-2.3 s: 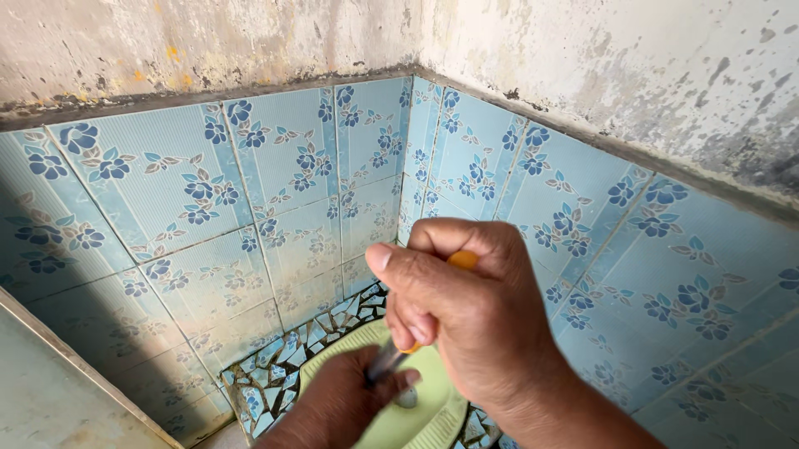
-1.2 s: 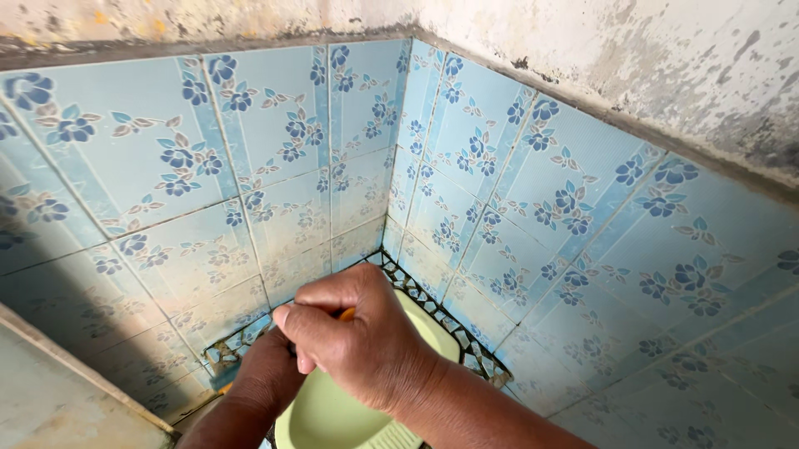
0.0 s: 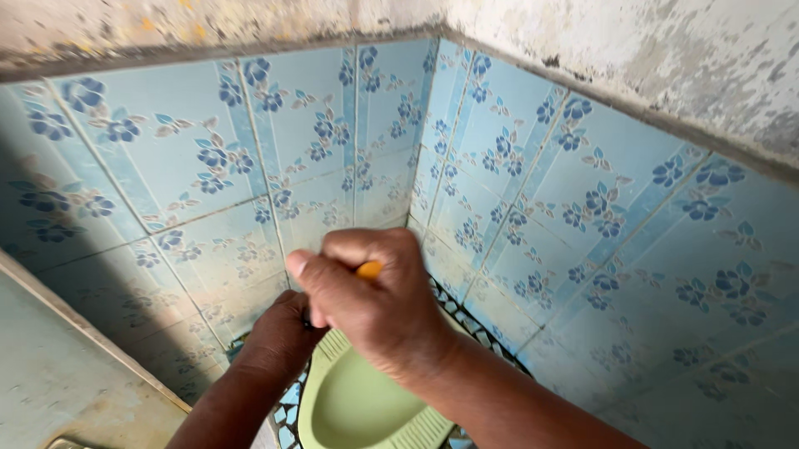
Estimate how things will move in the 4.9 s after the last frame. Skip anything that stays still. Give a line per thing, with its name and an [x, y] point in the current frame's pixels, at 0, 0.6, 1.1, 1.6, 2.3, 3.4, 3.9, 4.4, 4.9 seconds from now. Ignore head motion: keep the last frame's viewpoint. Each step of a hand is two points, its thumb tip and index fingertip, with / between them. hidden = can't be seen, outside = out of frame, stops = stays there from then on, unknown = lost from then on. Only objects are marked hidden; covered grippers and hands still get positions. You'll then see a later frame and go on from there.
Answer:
long-handled floor brush with orange grip: [308, 321] [316, 325] [375, 370] [461, 403] [309, 320] [412, 410] [355, 334] [311, 319] [344, 360]
left hand: [333, 317]/[327, 318] [335, 334]/[326, 333] [381, 374]/[366, 375] [465, 416]/[440, 417] [320, 320]/[320, 323] [422, 415]/[404, 417] [373, 338]/[360, 344] [323, 328]/[320, 336] [372, 369]/[363, 366]
right hand: [300, 265]/[334, 314] [315, 267]/[348, 308] [405, 311]/[452, 357] [509, 262]/[569, 320] [305, 290]/[327, 323] [418, 303]/[469, 356] [360, 254]/[349, 225] [314, 280]/[306, 294] [347, 320]/[339, 342]

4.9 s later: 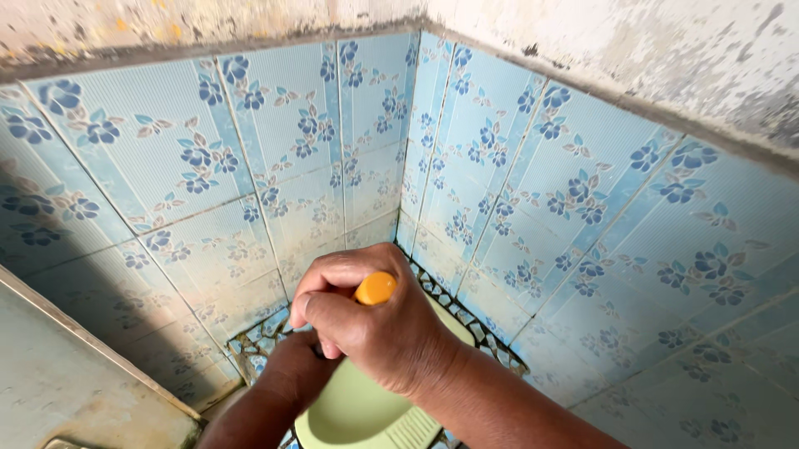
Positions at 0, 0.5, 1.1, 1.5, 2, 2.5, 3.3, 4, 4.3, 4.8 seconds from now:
long-handled floor brush with orange grip: [320, 348] [374, 362] [280, 305] [303, 301] [327, 347] [375, 363] [301, 314] [348, 364] [373, 387] [326, 321]
left hand: [354, 357]/[345, 355] [395, 380]/[366, 397] [310, 315]/[309, 314] [326, 318]/[321, 313] [351, 350]/[341, 352] [408, 395]/[381, 400] [322, 334]/[316, 325] [373, 375]/[354, 390] [403, 405]/[382, 409] [362, 335]/[346, 343]
right hand: [308, 306]/[302, 328] [355, 247]/[360, 289] [258, 260]/[272, 286] [297, 247]/[304, 276] [320, 288]/[335, 323] [349, 256]/[361, 269] [316, 293]/[292, 296] [369, 311]/[336, 329] [387, 321]/[363, 337] [290, 246]/[289, 260]

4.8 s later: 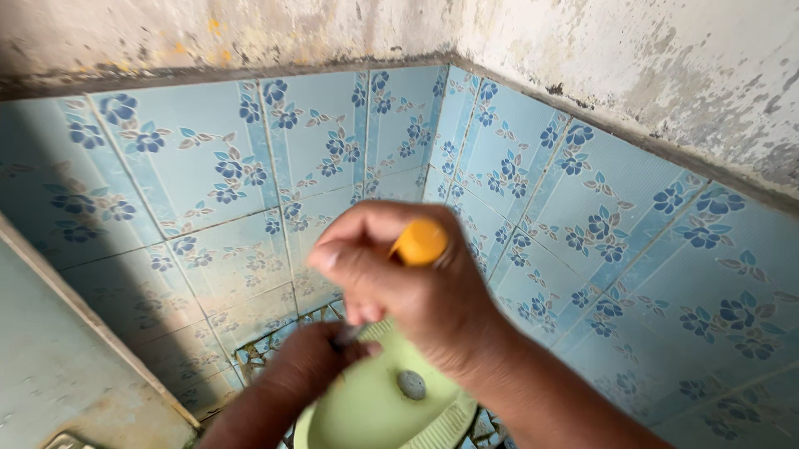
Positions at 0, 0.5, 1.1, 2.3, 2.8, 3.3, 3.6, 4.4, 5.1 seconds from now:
long-handled floor brush with orange grip: [346, 334] [298, 317] [319, 346] [314, 325] [335, 329] [449, 374] [491, 374] [337, 320] [439, 393]
left hand: [375, 351]/[359, 358] [315, 331]/[316, 330] [350, 358]/[340, 361] [336, 329]/[322, 317] [345, 339]/[330, 337] [453, 386]/[418, 406] [492, 398]/[461, 420] [343, 329]/[338, 328] [438, 414]/[413, 421]
right hand: [330, 258]/[326, 271] [290, 293]/[298, 316] [309, 314]/[327, 342] [334, 270]/[345, 311] [377, 281]/[385, 321] [526, 252]/[550, 299] [557, 219]/[578, 265] [358, 286]/[383, 316] [476, 292]/[523, 330]

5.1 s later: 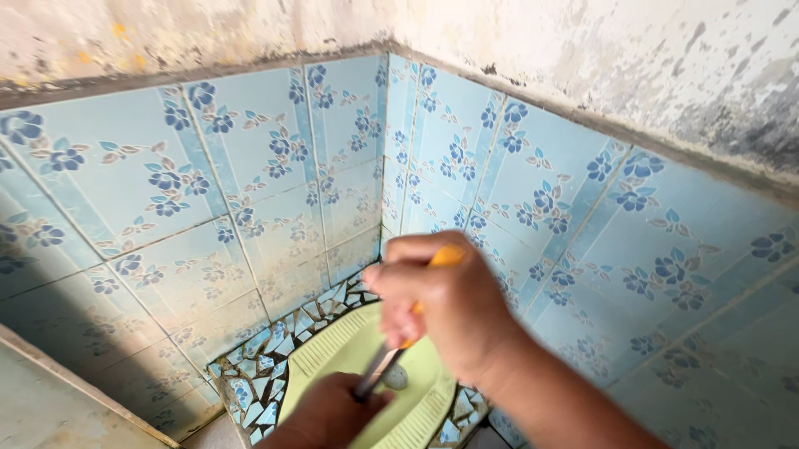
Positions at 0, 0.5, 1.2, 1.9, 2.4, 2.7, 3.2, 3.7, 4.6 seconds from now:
long-handled floor brush with orange grip: [372, 378] [346, 344] [257, 332] [360, 363] [346, 346] [288, 315] [286, 336] [328, 367] [269, 322]
left hand: [388, 399]/[368, 410] [376, 360]/[360, 372] [273, 351]/[271, 349] [381, 392]/[367, 398] [386, 371]/[366, 384] [318, 328]/[312, 324] [309, 346]/[306, 342] [351, 385]/[337, 392] [305, 340]/[298, 345]
right hand: [369, 275]/[414, 305] [342, 217]/[372, 286] [252, 278]/[275, 309] [354, 250]/[387, 279] [320, 197]/[357, 256] [265, 239]/[293, 287] [283, 309]/[297, 343] [329, 298]/[353, 339] [234, 225]/[263, 275]

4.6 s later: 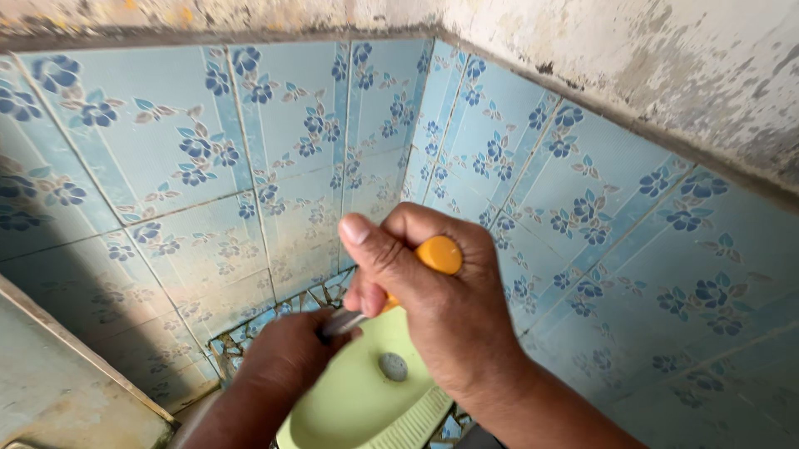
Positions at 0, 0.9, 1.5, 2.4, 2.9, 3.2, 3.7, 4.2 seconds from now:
long-handled floor brush with orange grip: [337, 324] [374, 359] [431, 402] [273, 313] [312, 345] [354, 381] [376, 344] [301, 315]
left hand: [354, 339]/[342, 342] [376, 371]/[363, 377] [441, 427]/[412, 430] [301, 328]/[289, 323] [340, 349]/[324, 360] [378, 381]/[360, 400] [408, 360]/[383, 366] [314, 327]/[313, 318]
right hand: [353, 228]/[377, 286] [404, 287]/[434, 329] [463, 211]/[498, 305] [277, 263]/[304, 299] [326, 276]/[367, 316] [370, 300]/[415, 340] [381, 240]/[391, 229] [326, 273]/[312, 268]

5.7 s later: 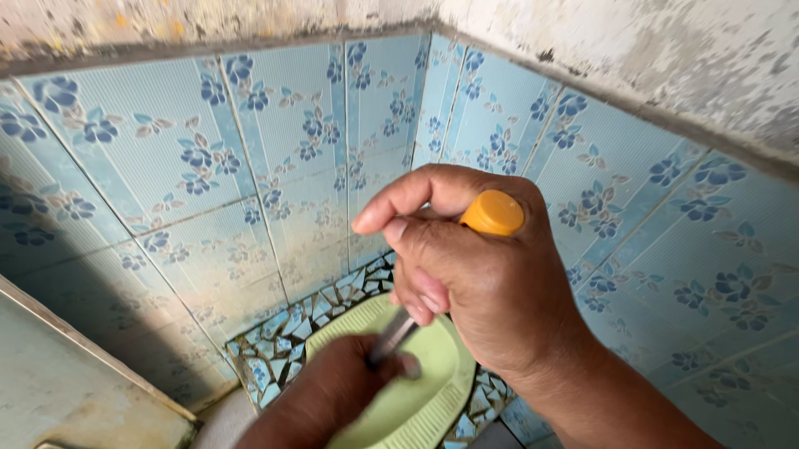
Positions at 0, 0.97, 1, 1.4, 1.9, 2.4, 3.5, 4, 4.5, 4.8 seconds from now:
long-handled floor brush with orange grip: [388, 340] [354, 378] [358, 381] [415, 402] [351, 334] [310, 328] [403, 362] [324, 301] [341, 318] [396, 355]
left hand: [410, 368]/[395, 378] [355, 370]/[349, 381] [359, 371]/[352, 384] [419, 422]/[403, 418] [373, 346]/[363, 343] [320, 335]/[321, 330] [414, 407]/[390, 413] [343, 313]/[335, 310] [353, 330]/[342, 332] [394, 368]/[374, 373]
right hand: [406, 228]/[374, 233] [387, 368]/[364, 380] [393, 371]/[369, 383] [470, 349]/[428, 367] [398, 244]/[381, 314] [327, 306]/[351, 336] [414, 229]/[461, 281] [323, 252]/[353, 285] [352, 268]/[390, 303] [437, 286]/[489, 320]

